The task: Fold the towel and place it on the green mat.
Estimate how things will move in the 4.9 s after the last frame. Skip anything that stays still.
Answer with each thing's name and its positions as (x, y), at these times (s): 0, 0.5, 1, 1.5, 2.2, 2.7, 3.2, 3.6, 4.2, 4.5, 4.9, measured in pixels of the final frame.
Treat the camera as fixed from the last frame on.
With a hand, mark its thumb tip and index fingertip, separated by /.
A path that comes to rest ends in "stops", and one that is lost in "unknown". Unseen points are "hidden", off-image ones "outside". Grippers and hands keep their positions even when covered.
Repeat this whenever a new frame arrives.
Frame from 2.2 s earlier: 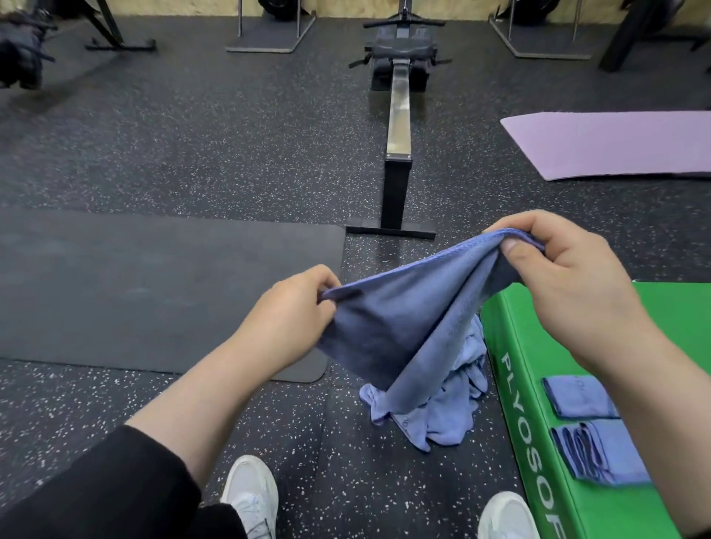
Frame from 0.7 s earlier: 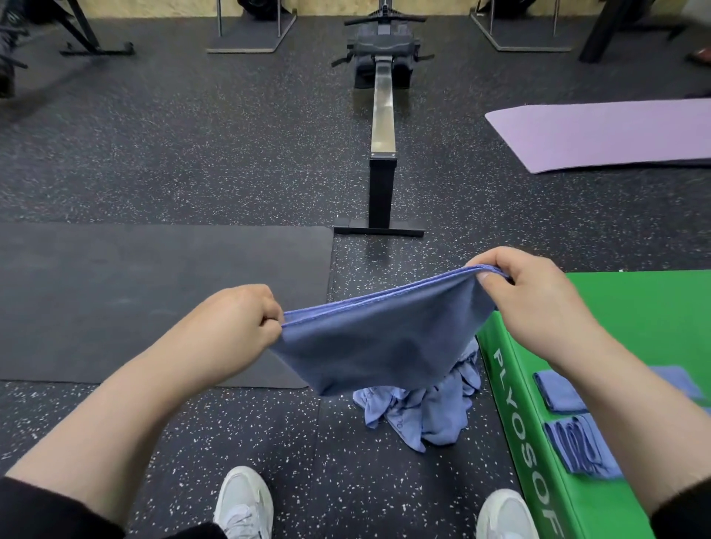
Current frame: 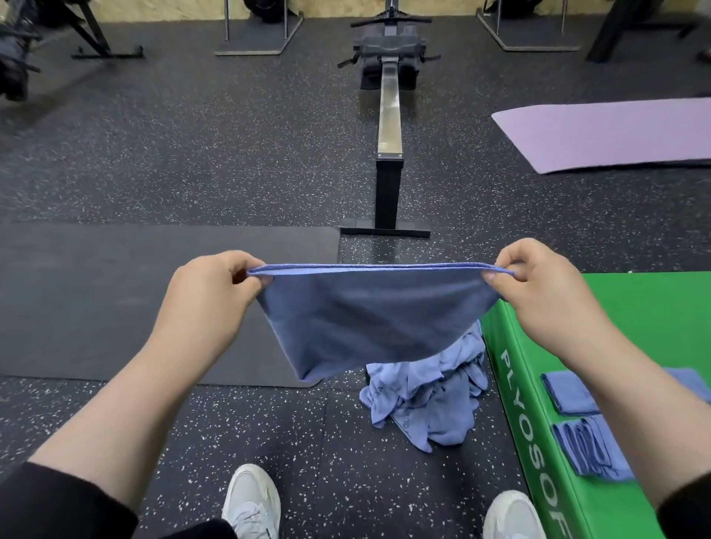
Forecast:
blue yoga towel: (372, 315) (384, 317) (381, 317) (342, 359) (390, 315) (392, 336) (454, 332) (432, 337) (427, 314) (398, 321) (375, 299)
left hand: (262, 271)/(266, 267) (270, 270)/(277, 284) (301, 245)/(311, 259) (379, 270)/(371, 276) (300, 324)/(290, 335) (257, 295)/(251, 317) (337, 335)/(330, 323) (343, 369)/(339, 371) (288, 307)/(280, 330) (262, 283)/(261, 304) (237, 259)/(251, 269)
right hand: (485, 270)/(499, 277) (489, 271)/(505, 277) (471, 293)/(488, 285) (366, 289)/(382, 297) (458, 244)/(452, 248) (482, 251)/(471, 255) (446, 264)/(439, 272) (477, 220)/(464, 224) (505, 232)/(496, 240) (499, 239)/(489, 245) (483, 244)/(495, 250)

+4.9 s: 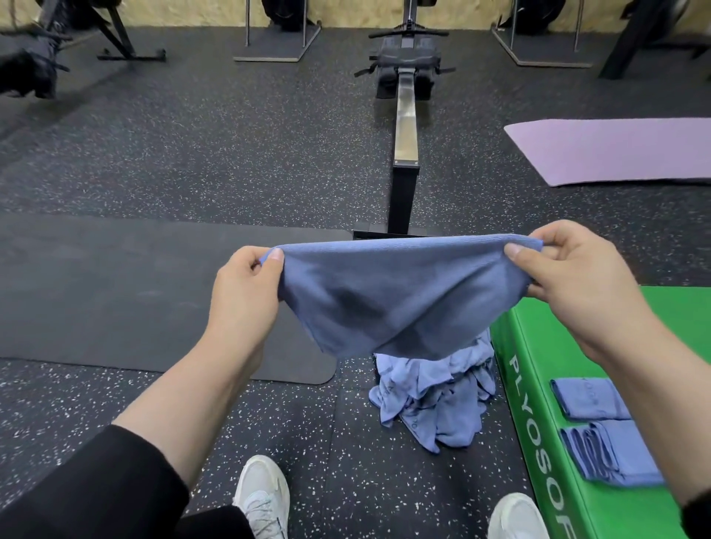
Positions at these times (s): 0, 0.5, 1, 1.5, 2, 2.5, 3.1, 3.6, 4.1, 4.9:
blue yoga towel: (402, 292) (380, 322) (395, 317) (406, 326) (422, 315) (417, 317) (390, 292) (392, 312) (395, 318) (394, 298)
left hand: (275, 250)/(287, 261) (299, 251)/(307, 267) (389, 266)/(396, 272) (412, 279)/(424, 280) (380, 283)/(380, 259) (376, 310)/(361, 321) (350, 265)/(337, 271) (353, 254)/(351, 271) (369, 281)/(370, 258) (371, 279)/(378, 250)
right hand: (506, 245)/(518, 251) (460, 269)/(470, 272) (403, 279)/(410, 306) (411, 264)/(395, 279) (447, 271)/(427, 273) (446, 267)/(427, 264) (446, 255)/(429, 255) (436, 256)/(422, 252) (410, 277)/(420, 285) (404, 273)/(387, 275)

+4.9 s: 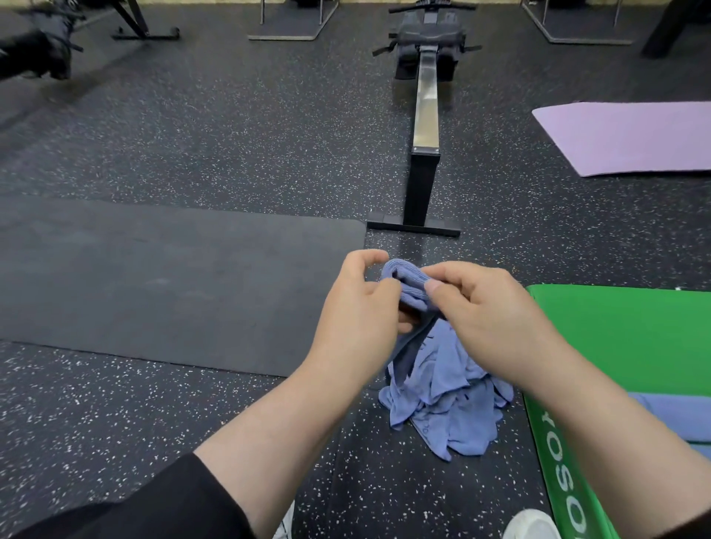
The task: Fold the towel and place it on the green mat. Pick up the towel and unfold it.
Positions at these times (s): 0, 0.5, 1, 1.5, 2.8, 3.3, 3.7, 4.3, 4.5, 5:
blue yoga towel: (411, 311) (419, 328) (401, 336) (414, 338) outside (677, 394) (657, 407) (662, 409) (656, 408) (647, 412)
left hand: (385, 288)/(394, 255) (407, 286)/(416, 275) (438, 335)/(419, 312) (414, 385)/(406, 354) (638, 397)/(650, 389) (610, 379)/(615, 376) (616, 409)/(607, 386) (619, 417)/(609, 413) (619, 433)/(604, 428) (596, 422)/(609, 409)
right hand: (424, 283)/(404, 285) (453, 276)/(424, 253) (448, 261)/(443, 260) (502, 233)/(492, 245) outside outside outside outside outside outside

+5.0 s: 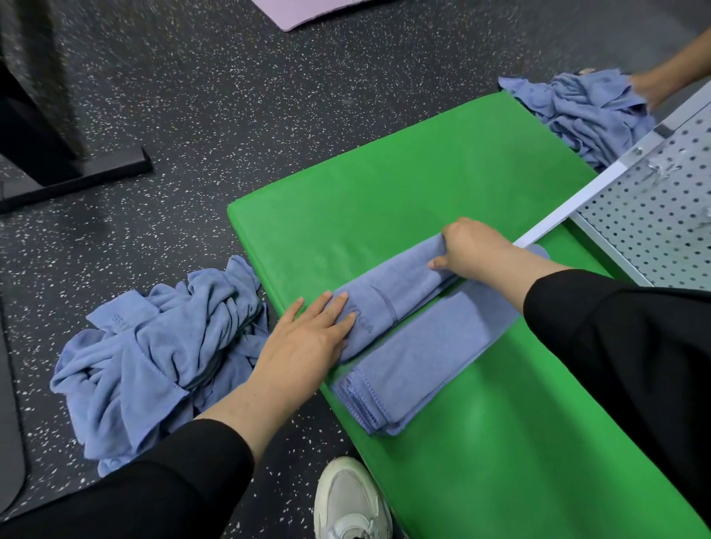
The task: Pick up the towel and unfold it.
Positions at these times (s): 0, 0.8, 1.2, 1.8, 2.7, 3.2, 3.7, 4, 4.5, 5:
blue yoga towel: hidden (105, 394) (124, 379) hidden hidden hidden hidden hidden hidden hidden
left hand: (338, 343)/(346, 318) (50, 447)/(64, 435) (10, 478)/(34, 452) outside unknown
right hand: (430, 263)/(453, 250) (134, 367)/(150, 341) (136, 389)/(153, 377) unknown

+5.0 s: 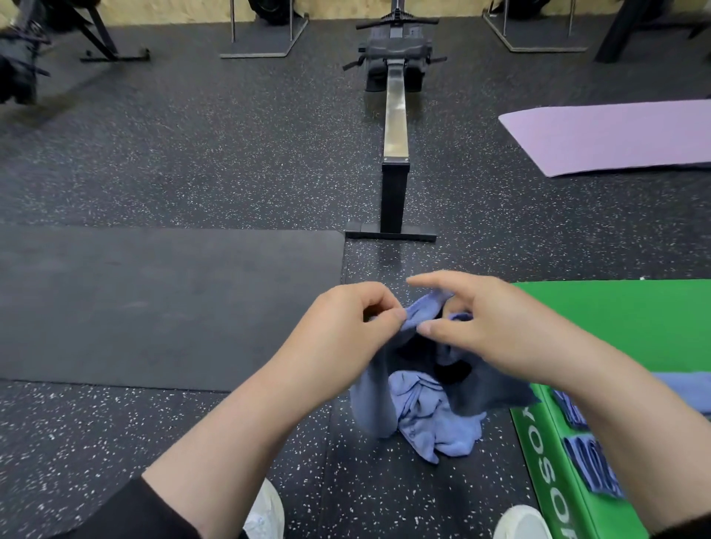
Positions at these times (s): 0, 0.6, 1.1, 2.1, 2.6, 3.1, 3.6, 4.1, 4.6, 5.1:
blue yoga towel: (428, 356) (446, 346) (399, 391) (390, 363) (399, 334) (400, 356) (398, 356) (434, 385) (426, 368) (411, 358)
left hand: (399, 311)/(399, 328) (380, 308)/(359, 330) (413, 319)/(394, 333) (367, 277)/(369, 297) (392, 280)/(406, 286) (405, 294)/(418, 298) (369, 282)/(384, 276) (409, 357)/(408, 350) (434, 339)/(422, 340) (335, 332)/(352, 330)
right hand: (417, 327)/(402, 289) (462, 279)/(469, 290) (407, 321)/(405, 324) (431, 285)/(428, 302) (408, 301)/(393, 288) (416, 297)/(397, 296) (425, 311)/(403, 315) (442, 295)/(418, 303) (448, 287)/(422, 288) (479, 265)/(455, 262)

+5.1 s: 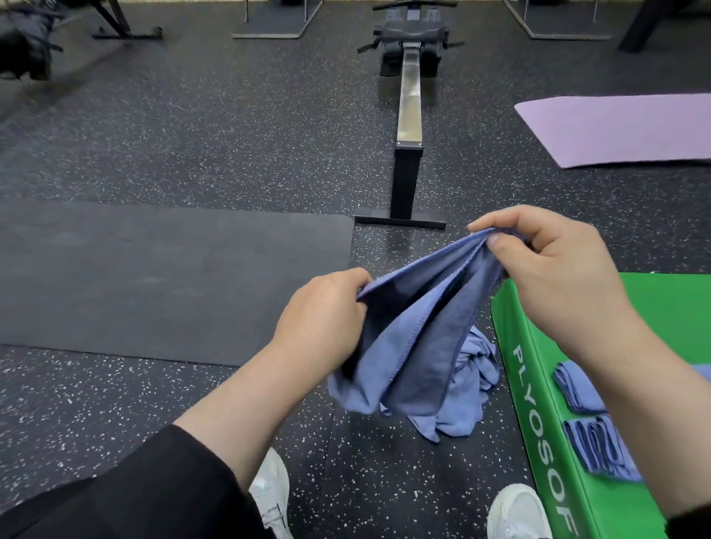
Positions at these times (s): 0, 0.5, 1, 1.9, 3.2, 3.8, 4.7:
blue yoga towel: (422, 328) (394, 320) (409, 313) (406, 293) (433, 339) (397, 306) (390, 301)
left hand: (349, 302)/(365, 301) (282, 304)/(294, 309) (299, 291)/(299, 302) (288, 247)/(299, 255) (391, 305)/(382, 321) (281, 293)/(276, 307) (279, 236)/(292, 256)
right hand: (493, 238)/(470, 234) (508, 275)/(491, 277) (515, 267)/(500, 275) (531, 244)/(514, 244) (412, 279)/(416, 280) (492, 241)/(497, 252) (513, 245)/(496, 250)

